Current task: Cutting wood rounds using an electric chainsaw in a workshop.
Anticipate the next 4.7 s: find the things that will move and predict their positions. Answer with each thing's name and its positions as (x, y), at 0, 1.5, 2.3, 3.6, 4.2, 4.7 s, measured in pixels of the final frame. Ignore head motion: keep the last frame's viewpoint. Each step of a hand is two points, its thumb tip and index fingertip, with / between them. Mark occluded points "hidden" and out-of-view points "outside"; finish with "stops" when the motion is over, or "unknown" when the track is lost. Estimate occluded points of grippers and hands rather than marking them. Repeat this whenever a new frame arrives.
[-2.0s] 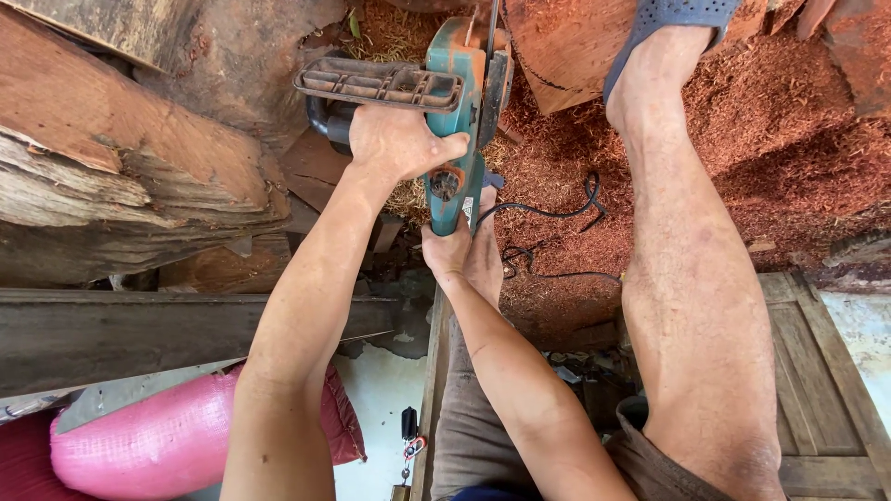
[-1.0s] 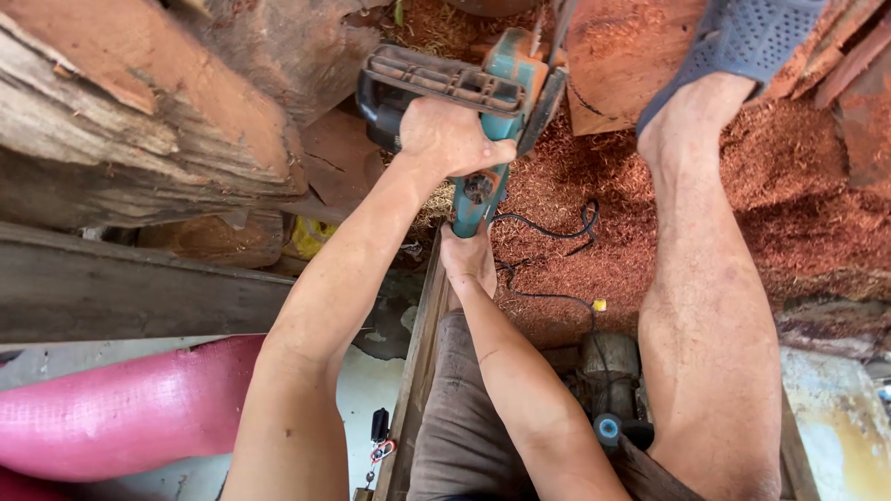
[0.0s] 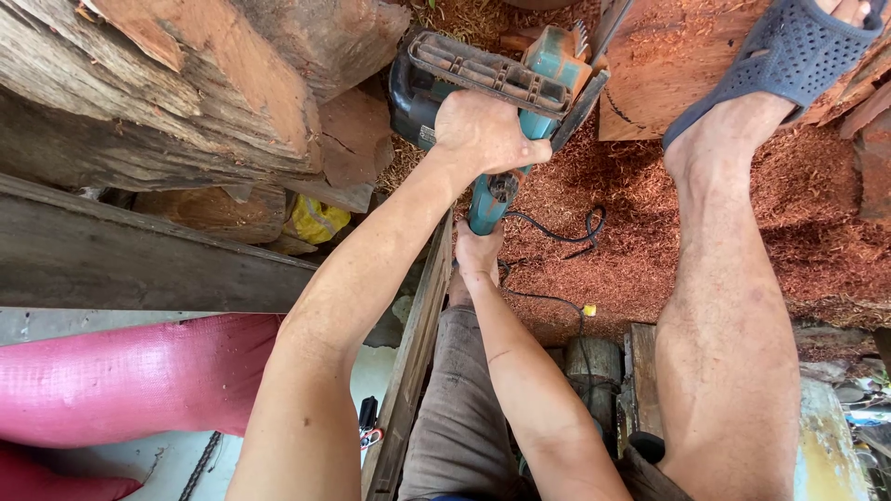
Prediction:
teal electric chainsaw: (540, 95) (456, 199) (451, 191) (489, 213) (529, 160) (544, 135)
reddish wood block with a marked circle: (675, 58) (675, 58) (728, 93) (762, 103) (802, 125) (802, 125)
left hand: (536, 146)/(491, 138) (472, 248)/(428, 210) (463, 242)/(429, 216) (509, 257)/(484, 213) (537, 248)/(494, 204) (570, 189)/(532, 156)
right hand: (461, 220)/(471, 215) (654, 184)/(658, 177) (678, 154)/(657, 135) (717, 141)/(722, 136) (437, 270)/(476, 240) (496, 228)/(524, 221)

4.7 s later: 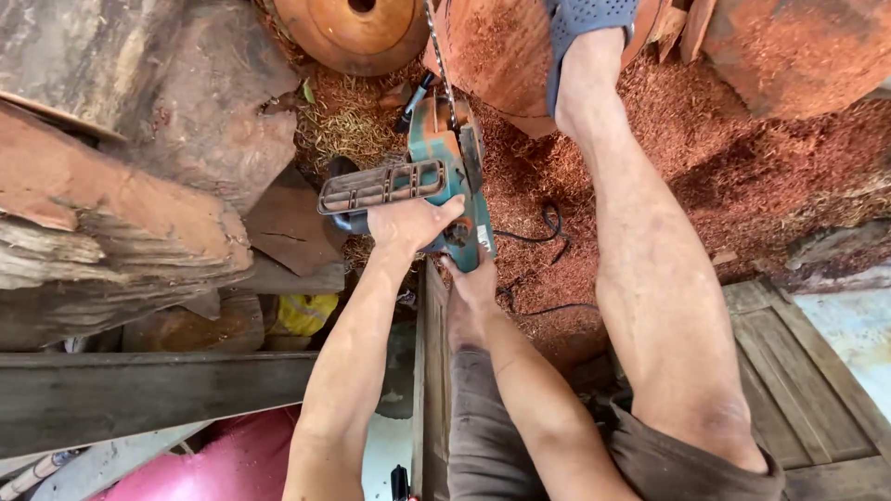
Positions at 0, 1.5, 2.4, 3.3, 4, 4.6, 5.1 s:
teal electric chainsaw: (439, 164) (433, 154) (433, 148) (433, 140) (437, 142) (437, 146) (409, 125)
left hand: (463, 200)/(429, 185) (457, 186)/(423, 184) (450, 184)/(406, 200) (448, 179)/(410, 177) (451, 181)/(412, 192) (450, 184)/(422, 174) (428, 169)/(385, 166)
right hand: (442, 259)/(467, 243) (434, 253)/(449, 237) (433, 252)/(445, 241) (434, 259)/(444, 248) (438, 256)/(449, 245) (440, 255)/(452, 242) (396, 251)/(410, 237)

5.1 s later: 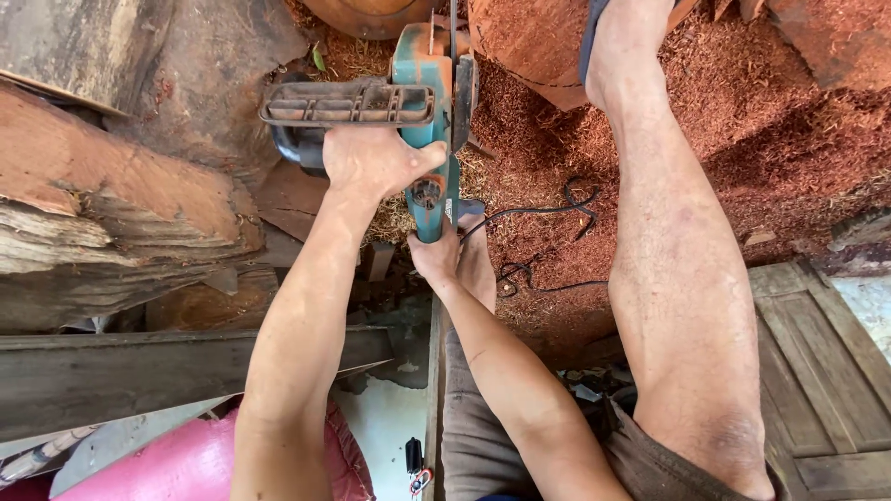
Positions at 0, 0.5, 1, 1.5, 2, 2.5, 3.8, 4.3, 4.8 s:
teal electric chainsaw: (425, 97) (419, 78) (417, 70) (417, 70) (417, 70) (426, 103) (482, 145) (482, 131) (481, 125)
left hand: (443, 149)/(398, 144) (427, 131)/(377, 137) (424, 123)/(370, 130) (426, 123)/(373, 126) (425, 122)/(373, 121) (446, 156)/(399, 163) (498, 175)/(466, 173) (484, 176)/(466, 162) (484, 173)/(460, 176)
right hand: (411, 232)/(426, 217) (396, 225)/(409, 210) (390, 224)/(402, 212) (389, 227)/(400, 215) (386, 228)/(398, 222) (424, 237)/(438, 217) (500, 246)/(513, 233) (496, 245)/(505, 233) (498, 241)/(505, 234)

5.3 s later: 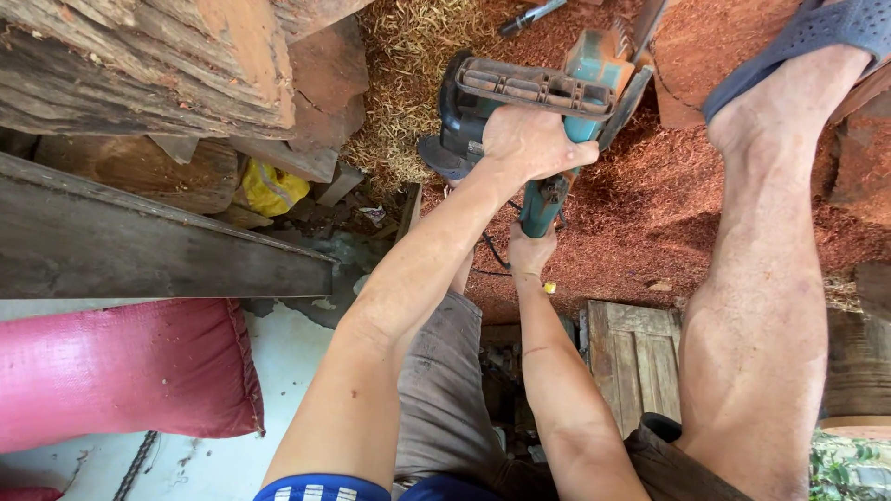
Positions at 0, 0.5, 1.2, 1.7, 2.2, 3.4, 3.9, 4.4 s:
teal electric chainsaw: (582, 95) (524, 160) (435, 254) (451, 212) (525, 244) (584, 188) (682, 219) (703, 180)
reddish wood block with a marked circle: (717, 45) (717, 45) (717, 45) (827, 27) outside outside stops
left hand: (590, 152)/(549, 143) (548, 222)/(520, 193) (448, 293)/(416, 246) (460, 262)/(411, 250) (535, 296)/(493, 262) (593, 251)/(536, 200) (702, 289)/(686, 234) (733, 254)/(711, 209)
right hand: (515, 224)/(523, 219) (491, 252)/(518, 226) (590, 236)/(607, 221) (712, 124)/(725, 102) (872, 113)/(842, 87) (815, 175)/(853, 175) (565, 290)/(579, 277) (588, 241)/(601, 235)

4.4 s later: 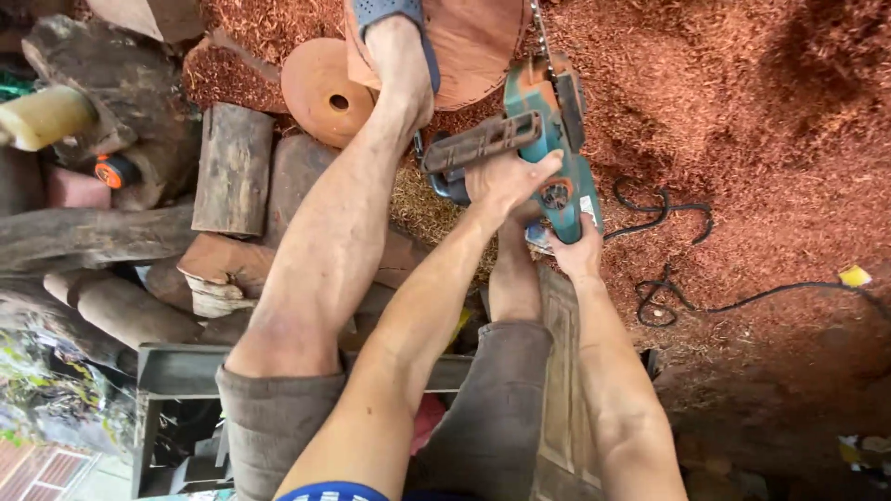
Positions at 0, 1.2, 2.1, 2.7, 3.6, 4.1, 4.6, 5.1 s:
left hand: (561, 160)/(531, 145) (560, 153)/(536, 159) (560, 147)/(533, 154) (560, 143)/(530, 149) stops

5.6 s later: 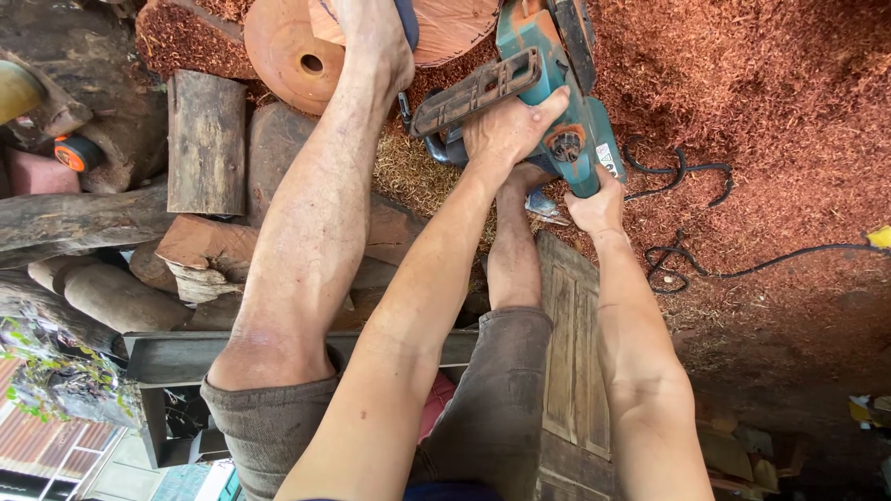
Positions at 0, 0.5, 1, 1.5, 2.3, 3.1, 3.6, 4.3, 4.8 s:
teal electric chainsaw: (537, 63) (536, 62) (535, 58) (535, 60) (531, 62) (527, 172) (513, 232) (588, 358) (586, 329)
left hand: (567, 96)/(531, 96) (567, 93)/(528, 87) (564, 92)/(520, 76) (562, 96)/(519, 84) (563, 93)/(519, 86) (546, 233)/(512, 193) (530, 284)/(478, 274) (575, 414)/(551, 378) (583, 376)/(554, 360)
right hand: (568, 190)/(578, 169) (571, 195)/(582, 176) (573, 203)/(584, 184) (571, 202)/(583, 181) (568, 193)/(578, 176) (522, 294)/(542, 273) (503, 361)/(522, 341) outside outside

